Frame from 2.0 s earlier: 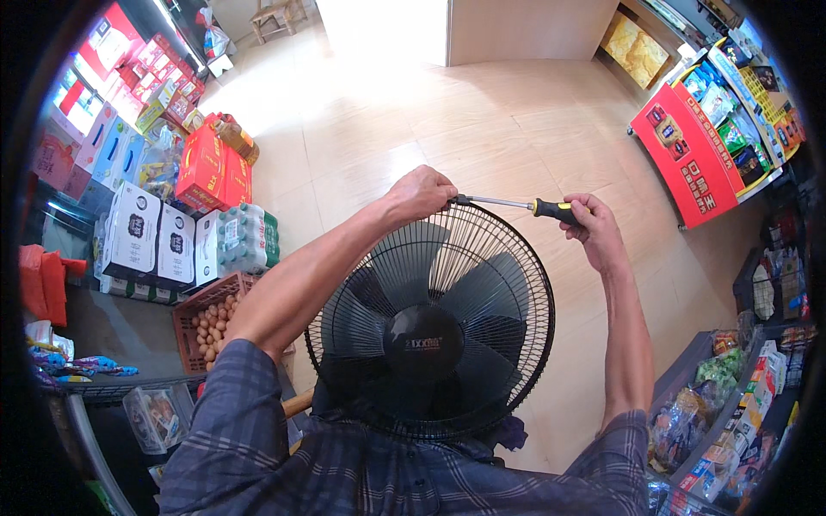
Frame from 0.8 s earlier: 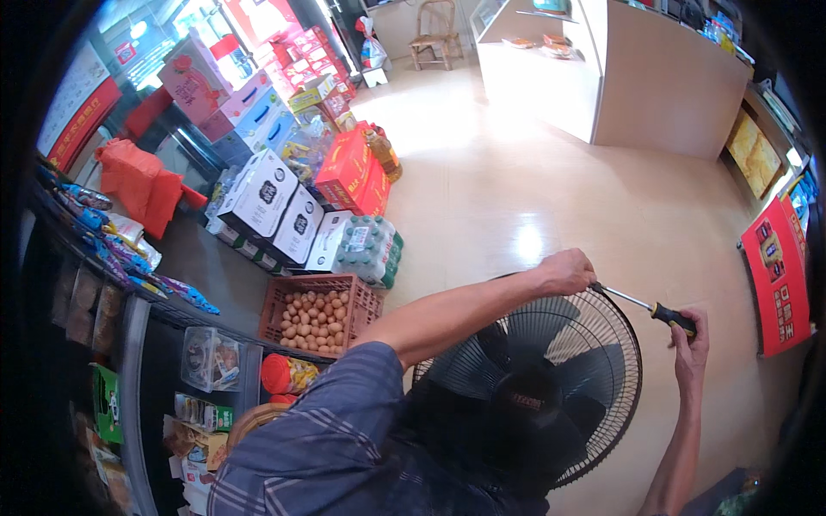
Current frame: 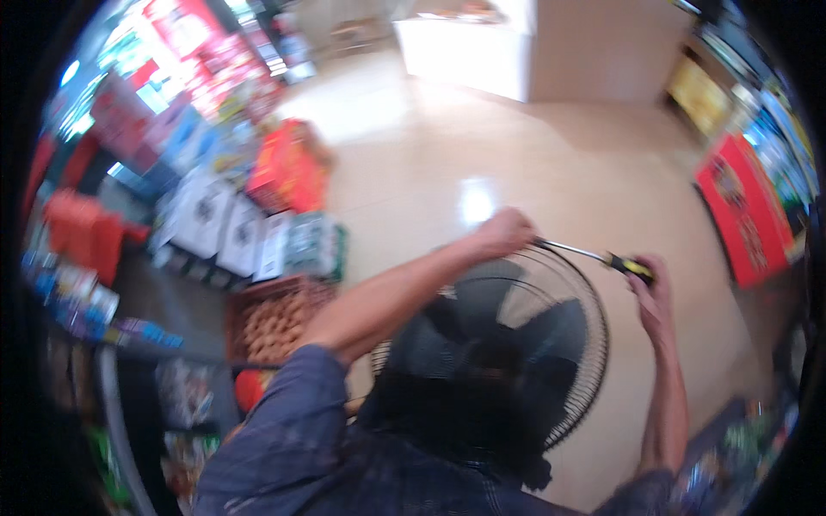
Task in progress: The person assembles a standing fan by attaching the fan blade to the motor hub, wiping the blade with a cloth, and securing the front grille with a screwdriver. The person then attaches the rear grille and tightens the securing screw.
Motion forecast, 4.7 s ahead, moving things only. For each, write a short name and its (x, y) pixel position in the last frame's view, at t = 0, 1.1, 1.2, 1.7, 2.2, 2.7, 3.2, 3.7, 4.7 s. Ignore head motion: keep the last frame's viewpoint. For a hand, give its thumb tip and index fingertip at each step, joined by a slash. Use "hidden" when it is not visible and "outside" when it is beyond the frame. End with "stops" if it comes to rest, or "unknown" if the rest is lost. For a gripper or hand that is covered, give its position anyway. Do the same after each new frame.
black and yellow screwdriver: (610, 261) (608, 267) (607, 267) (606, 269) (605, 266) (653, 307) (633, 393) (620, 391) (608, 406)
left hand: (534, 236)/(527, 246) (537, 237)/(536, 241) (536, 238)/(536, 241) (534, 239)/(536, 242) (537, 238)/(537, 242) (542, 233)/(538, 236) (462, 254)/(453, 252) (424, 271)/(414, 282) (396, 292)/(407, 310)
right hand: (631, 279)/(636, 262) (628, 276)/(628, 267) (628, 276)/(628, 266) (629, 276)/(628, 271) (630, 274)/(627, 268) (666, 333)/(650, 332) (614, 389)/(614, 390) (596, 390)/(597, 393) (589, 404)/(587, 415)

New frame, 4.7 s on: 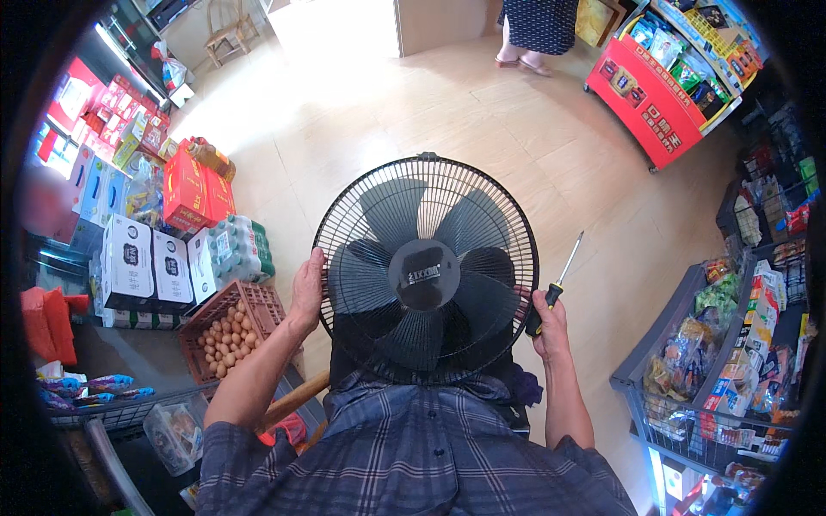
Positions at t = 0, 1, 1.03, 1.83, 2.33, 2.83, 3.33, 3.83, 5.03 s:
black electric fan: (426, 268) (402, 279) (425, 279) (398, 267) (405, 267) (424, 266) (432, 258) (428, 226) (447, 200)
black and yellow screwdriver: (556, 288) (505, 392) (521, 399) (495, 371) (490, 364) hidden hidden hidden hidden
left hand: (317, 248)/(334, 264) (306, 268)/(321, 265) (322, 268)/(339, 267) (293, 263)/(313, 255) (296, 265)/(318, 268) (312, 260)/(331, 264) (312, 247)/(332, 256) (284, 211)/(307, 216) (223, 231)/(268, 218)
right hand: (537, 291)/(539, 303) (502, 395)/(505, 396) (514, 401)/(518, 401) (491, 377)/(494, 375) (491, 367)/(497, 365) (563, 277)/(542, 257) (539, 267)/(534, 254) (559, 250)/(551, 230) (628, 188)/(638, 112)

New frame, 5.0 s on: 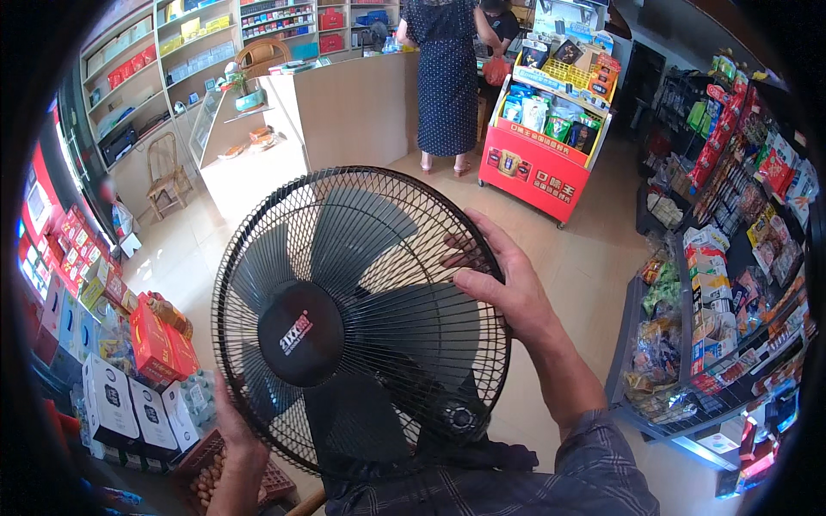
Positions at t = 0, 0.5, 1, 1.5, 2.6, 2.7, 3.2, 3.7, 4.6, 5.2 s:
black electric fan: (361, 322) (402, 342) (441, 361) (432, 364) (346, 335) (340, 325) (351, 322) (382, 367) (394, 369) (351, 387)
black and yellow screwdriver: hidden hidden hidden hidden hidden hidden hidden hidden (503, 411) (468, 447)
left hand: (215, 369)/(247, 359) (287, 388)/(328, 380) (356, 409)/(395, 406) (345, 408)/(383, 406) (244, 359)/(266, 364) (233, 344)/(254, 349) (245, 343)/(256, 339) (278, 380)/(287, 383) (320, 282)/(317, 289) (307, 280)/(300, 283)
right hand: (456, 275)/(469, 215) (468, 279)/(475, 221) (461, 276)/(464, 240) (438, 280)/(439, 248) (440, 274)/(434, 260) (438, 269)/(431, 257) (457, 301)/(451, 307) (467, 363)/(470, 364) (453, 381)/(469, 372) (468, 445)/(471, 444)

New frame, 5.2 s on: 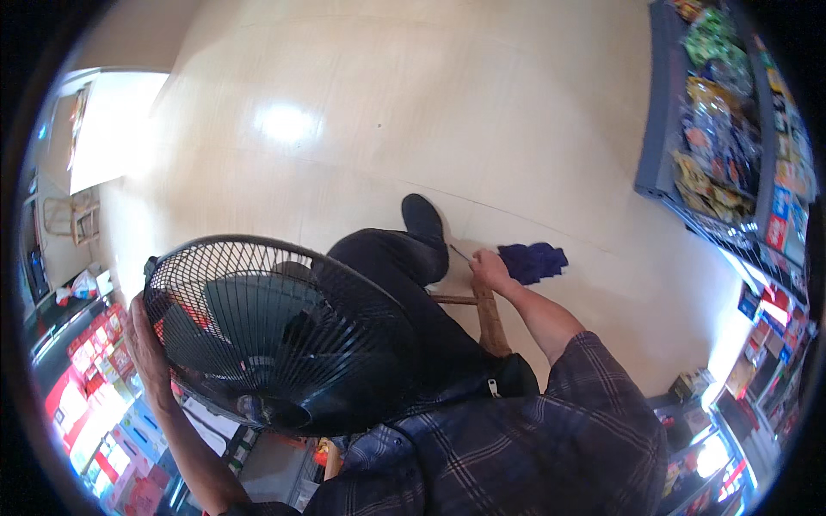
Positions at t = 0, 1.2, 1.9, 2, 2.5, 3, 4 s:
black electric fan: (277, 335) (253, 354) (273, 416) (277, 422) (266, 455) (253, 459) (254, 442)
black and yellow screwdriver: (472, 261) (494, 236) (544, 223) (537, 258) (314, 433) (215, 408) (170, 371)
left hand: (137, 306)/(143, 292) (140, 312)/(148, 295) (149, 370)/(149, 330) (147, 377)/(148, 338) (142, 413)/(149, 372) (142, 414)/(147, 378) (144, 395)/(151, 355)
right hand: (471, 263)/(475, 257) (483, 235)/(483, 239) (530, 260)/(528, 209) (530, 294)/(541, 227) (408, 466)/(355, 471) (292, 417)/(233, 403) (210, 352)/(182, 321)

